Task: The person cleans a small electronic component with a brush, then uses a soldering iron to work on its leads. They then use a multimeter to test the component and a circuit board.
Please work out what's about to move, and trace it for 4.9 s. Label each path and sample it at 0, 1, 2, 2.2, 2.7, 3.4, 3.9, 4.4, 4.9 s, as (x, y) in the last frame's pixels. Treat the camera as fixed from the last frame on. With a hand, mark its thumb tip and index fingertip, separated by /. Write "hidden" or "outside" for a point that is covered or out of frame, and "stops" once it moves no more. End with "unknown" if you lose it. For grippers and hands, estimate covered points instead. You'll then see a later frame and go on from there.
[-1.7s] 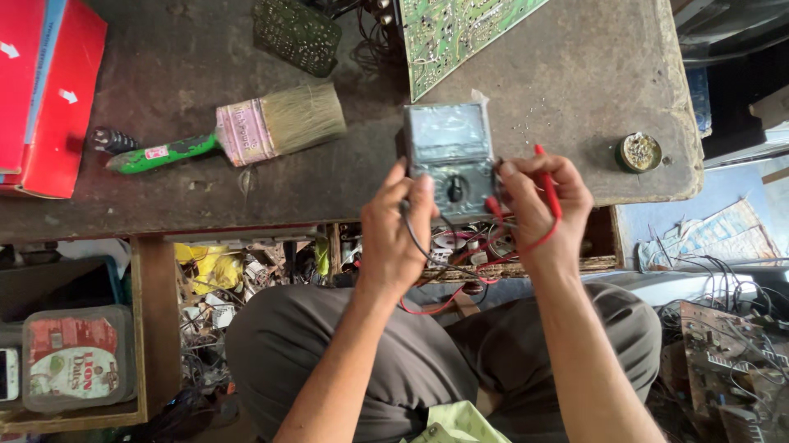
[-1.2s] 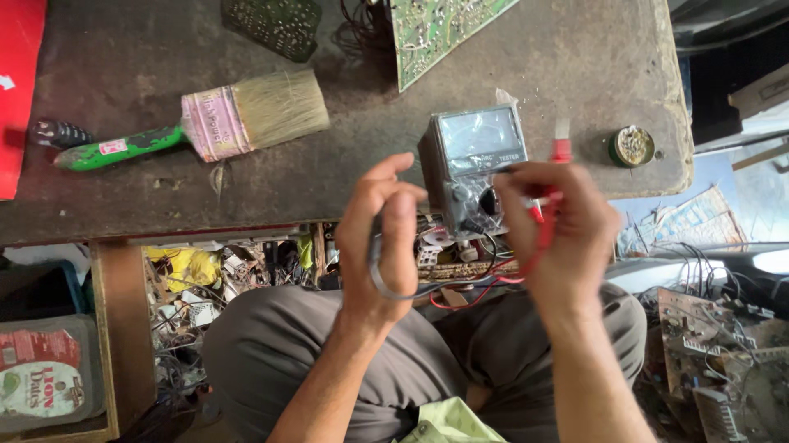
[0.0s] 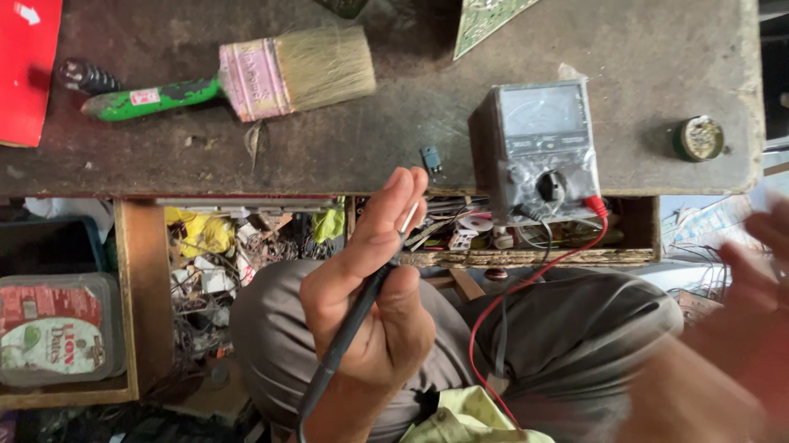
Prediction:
red test probe: hidden (672, 235) (506, 196) (504, 196) (503, 192) (494, 194) (494, 193) (496, 193) (507, 189)
black test probe: (354, 317) (388, 165) (403, 157) (408, 155) (413, 158) (404, 162) (403, 163) (406, 161) (410, 158)
left hand: (409, 272)/(392, 228) (426, 164)/(407, 139) (422, 167)/(410, 130) (423, 166)/(416, 143) (424, 169)/(422, 152) (423, 169)/(419, 157) stops

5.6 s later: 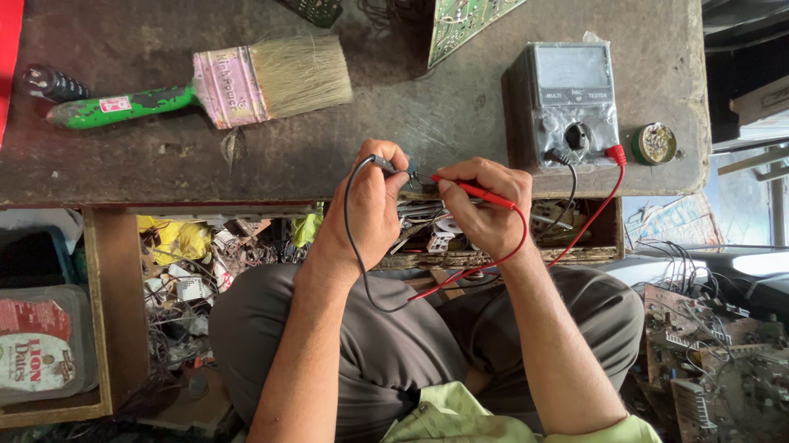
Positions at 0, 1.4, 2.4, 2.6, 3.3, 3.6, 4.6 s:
red test probe: (477, 192) (481, 192) (476, 191) (475, 190) (470, 195) (470, 195) (437, 233)
right hand: (446, 181)/(442, 174) (450, 182)/(447, 175) (445, 182)/(442, 173) (443, 181)/(441, 173) (440, 185)/(438, 179) (440, 185)/(438, 179) (420, 204)/(431, 213)

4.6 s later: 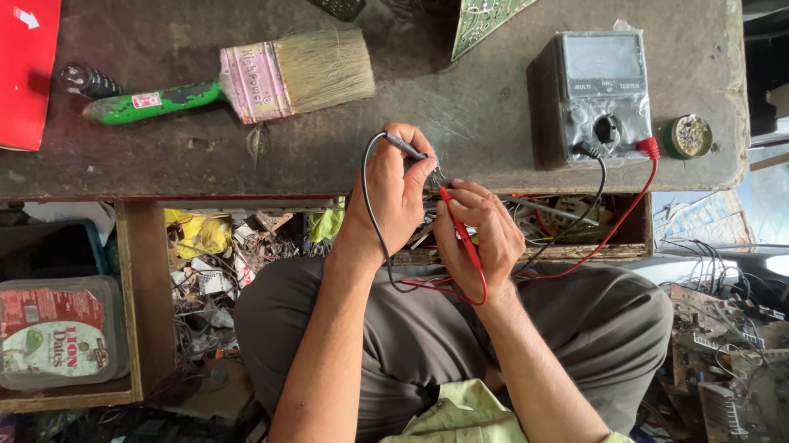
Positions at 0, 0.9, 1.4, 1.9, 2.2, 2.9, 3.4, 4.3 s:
red test probe: (460, 228) (450, 226) (452, 227) (453, 227) (452, 228) (490, 218) (501, 184) (496, 179)
left hand: (429, 158)/(420, 150) (427, 157)/(417, 148) (429, 157)/(419, 149) (429, 157)/(420, 149) (423, 152)/(407, 139) (420, 153)/(405, 134) (423, 160)/(412, 145) (424, 161)/(414, 147)
right hand: (442, 198)/(454, 207) (436, 199)/(447, 206) (439, 197)/(448, 206) (441, 197)/(450, 206) (439, 199)/(449, 205) (466, 190)/(475, 188) (469, 177)/(475, 163) (463, 176)/(484, 172)

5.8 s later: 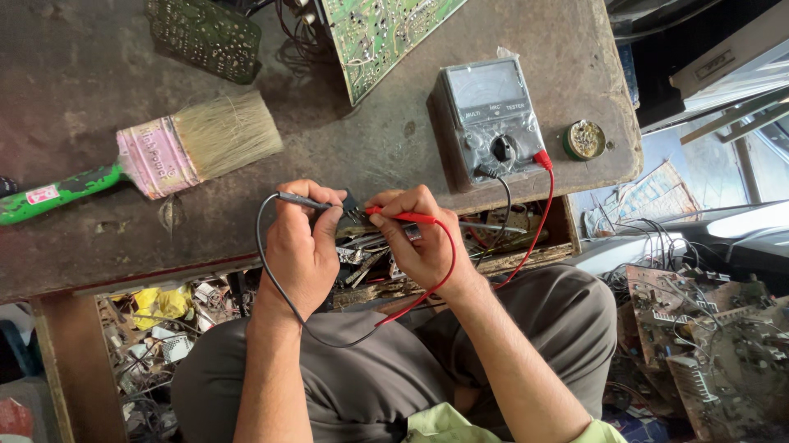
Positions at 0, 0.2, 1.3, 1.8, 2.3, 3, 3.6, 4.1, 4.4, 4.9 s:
red test probe: (404, 215) (405, 216) (413, 214) (404, 216) (442, 208) (425, 274) (418, 292) (314, 213) (321, 206) (328, 212)
black test probe: (304, 201) (305, 201) (312, 198) (304, 201) (313, 234) (383, 273) (401, 308) (454, 264) (437, 240) (430, 222)
left hand: (338, 208)/(323, 194) (339, 207)/(324, 193) (340, 205)/(329, 195) (337, 209)/(322, 195) (354, 224)/(344, 218) (399, 284)/(377, 270) (382, 295)/(379, 262) (334, 203)/(325, 195) (344, 204)/(314, 191) (350, 211)/(324, 198)
right hand: (377, 219)/(392, 211) (377, 218)/(392, 210) (384, 212)/(401, 204) (378, 216)/(394, 209) (406, 208)/(411, 187) (406, 271)/(402, 258) (420, 302)/(422, 273) (425, 238)/(444, 242) (412, 226)/(412, 213) (396, 215)/(403, 208)

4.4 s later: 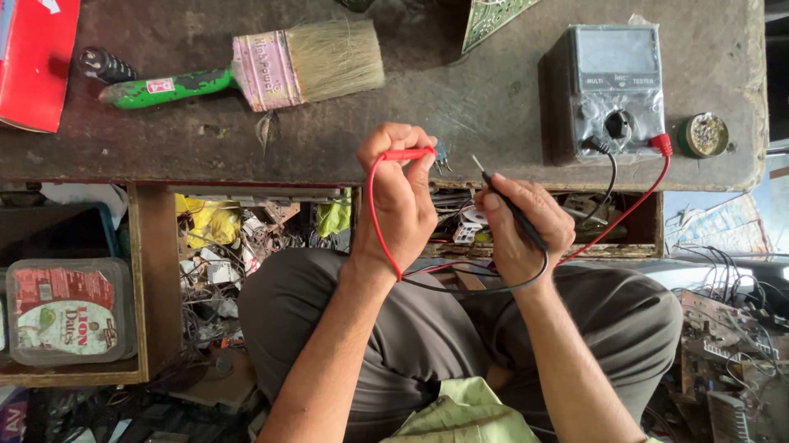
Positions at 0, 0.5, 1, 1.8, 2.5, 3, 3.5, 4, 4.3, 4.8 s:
black test probe: (514, 213) (511, 193) (506, 187) (504, 186) (510, 183) (505, 184) (506, 185) (504, 186) (504, 186) (516, 197)
right hand: (489, 195)/(495, 180) (476, 180)/(486, 173) (469, 179)/(482, 172) (466, 177)/(478, 172) (472, 174)/(484, 170) (469, 174)/(480, 171) (469, 175)/(481, 171) (468, 177)/(478, 173) (467, 178)/(477, 174) (475, 190)/(488, 187)

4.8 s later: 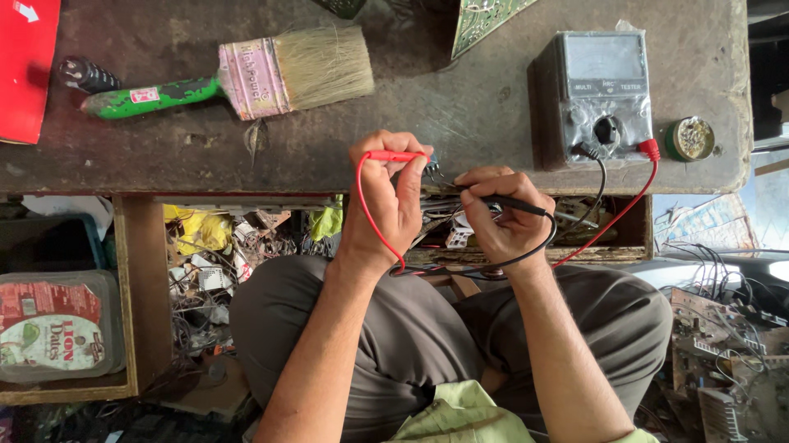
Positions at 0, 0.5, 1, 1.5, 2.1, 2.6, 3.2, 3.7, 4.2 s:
black test probe: (507, 202) (504, 202) (507, 200) (500, 194) (502, 194) (498, 192) (504, 207) (471, 221) (467, 224)
right hand: (467, 195)/(479, 192) (463, 194)/(475, 191) (466, 192)/(478, 189) (463, 189)/(473, 185) (465, 189)/(474, 185) (462, 184)/(472, 181) (463, 191)/(478, 191) (443, 199)/(460, 201) (439, 200)/(455, 200)

